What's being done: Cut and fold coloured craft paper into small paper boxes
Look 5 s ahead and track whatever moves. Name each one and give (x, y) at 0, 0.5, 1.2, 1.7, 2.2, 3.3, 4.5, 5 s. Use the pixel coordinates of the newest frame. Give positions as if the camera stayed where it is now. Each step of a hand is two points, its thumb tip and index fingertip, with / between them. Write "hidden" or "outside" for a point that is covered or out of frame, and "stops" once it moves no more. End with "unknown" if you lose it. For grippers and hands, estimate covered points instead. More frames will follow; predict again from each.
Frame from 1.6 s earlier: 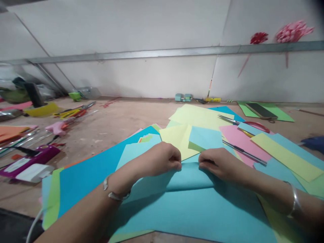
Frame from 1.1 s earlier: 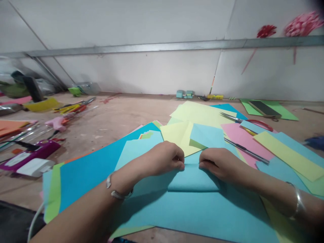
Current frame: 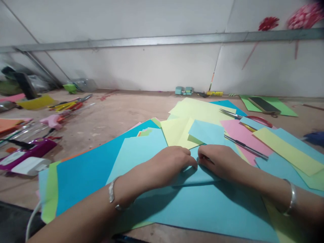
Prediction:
small light blue paper square: (195, 174) (197, 174) (198, 174) (192, 173) (191, 174) (192, 169) (196, 161) (193, 142)
left hand: (177, 167)/(192, 171) (193, 166)/(189, 164) (193, 192)/(184, 178) (195, 192)/(184, 178) (195, 192)/(184, 178) (183, 177)/(182, 157) (189, 152)/(198, 149) (185, 139)/(189, 132)
right hand: (203, 158)/(204, 163) (203, 159)/(205, 163) (201, 159)/(204, 163) (195, 177)/(201, 177) (202, 180)/(206, 182) (221, 175)/(217, 175) unknown

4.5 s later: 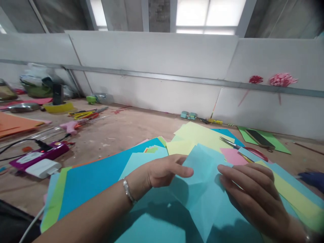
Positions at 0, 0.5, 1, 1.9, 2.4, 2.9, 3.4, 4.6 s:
small light blue paper square: (201, 182) (197, 166) (200, 151) (200, 163) (199, 172) (194, 195) stops
left hand: (197, 173)/(203, 172) (190, 161)/(194, 156) (190, 159)/(195, 151) (190, 158)/(191, 161) (190, 162)/(191, 166) (180, 180)/(182, 186) (175, 184)/(182, 188) (172, 183)/(184, 191)

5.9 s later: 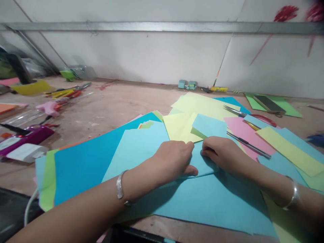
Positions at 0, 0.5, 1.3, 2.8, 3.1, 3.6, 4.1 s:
small light blue paper square: (199, 164) (198, 166) (198, 165) (186, 151) (192, 132) (188, 123) (199, 126)
left hand: (194, 172)/(185, 158) (191, 183)/(200, 157) (190, 184)/(199, 157) (168, 97)/(172, 115) (169, 92)/(187, 115) (190, 119)/(184, 121) (190, 126)/(198, 129)
right hand: (206, 149)/(207, 155) (209, 149)/(212, 155) (237, 188)/(224, 190) (218, 162)/(214, 175) (207, 143)/(209, 154) (206, 142)/(199, 145) (224, 134)/(216, 125)

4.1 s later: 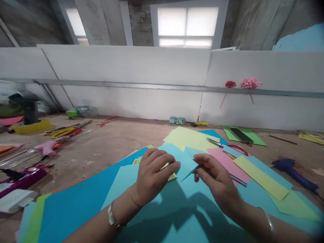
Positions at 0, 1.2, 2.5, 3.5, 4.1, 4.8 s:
small light blue paper square: (181, 162) (183, 157) (173, 182) (174, 189) stops
left hand: (174, 163)/(180, 165) (175, 155)/(181, 148) (161, 171)/(162, 170) (164, 233)/(158, 241) (164, 231)/(163, 239) (159, 224)/(174, 213)
right hand: (198, 167)/(194, 160) (196, 167)/(197, 161) (184, 195)/(184, 203) (185, 197)/(187, 201) (184, 201)/(190, 202) (183, 198)/(190, 203)

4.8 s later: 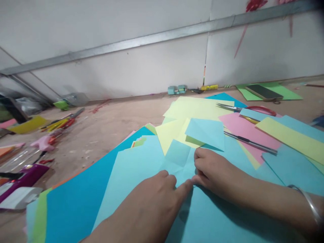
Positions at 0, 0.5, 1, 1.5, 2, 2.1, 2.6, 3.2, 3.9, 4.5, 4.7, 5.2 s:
small light blue paper square: (181, 166) (182, 167) (182, 168) (183, 170) (188, 163) (187, 163) (186, 173) stops
left hand: (168, 209)/(184, 193) (169, 205)/(175, 206) (176, 220)/(176, 213) (179, 213)/(169, 224) (183, 179)/(187, 181) (179, 173)/(186, 180) (169, 168)/(170, 175) (182, 198)/(173, 174) (182, 197)/(174, 175) (186, 196)/(175, 174) (188, 194)/(174, 175) (187, 196)/(175, 177)
right hand: (193, 176)/(203, 181) (194, 178)/(204, 178) (190, 186)/(199, 177) (217, 168)/(212, 175) (207, 154)/(199, 155) (206, 155)/(198, 157) (199, 181)/(200, 185) (187, 182)/(198, 183) (182, 181)/(197, 178) (181, 179)/(198, 178) stops

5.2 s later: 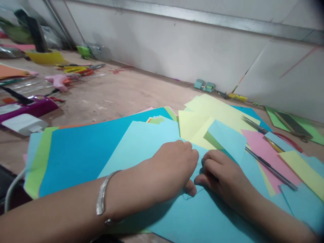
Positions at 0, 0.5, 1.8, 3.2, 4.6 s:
small light blue paper square: (198, 169) (198, 171) (202, 171) (203, 171) (198, 179)
left hand: (192, 192)/(186, 169) (194, 196)/(186, 172) (190, 192)/(184, 170) (189, 180)/(186, 168) (174, 184)/(182, 175)
right hand: (194, 173)/(209, 180) (195, 174)/(209, 180) (217, 170)/(219, 176) (200, 215)/(190, 206) (211, 208)/(208, 220)

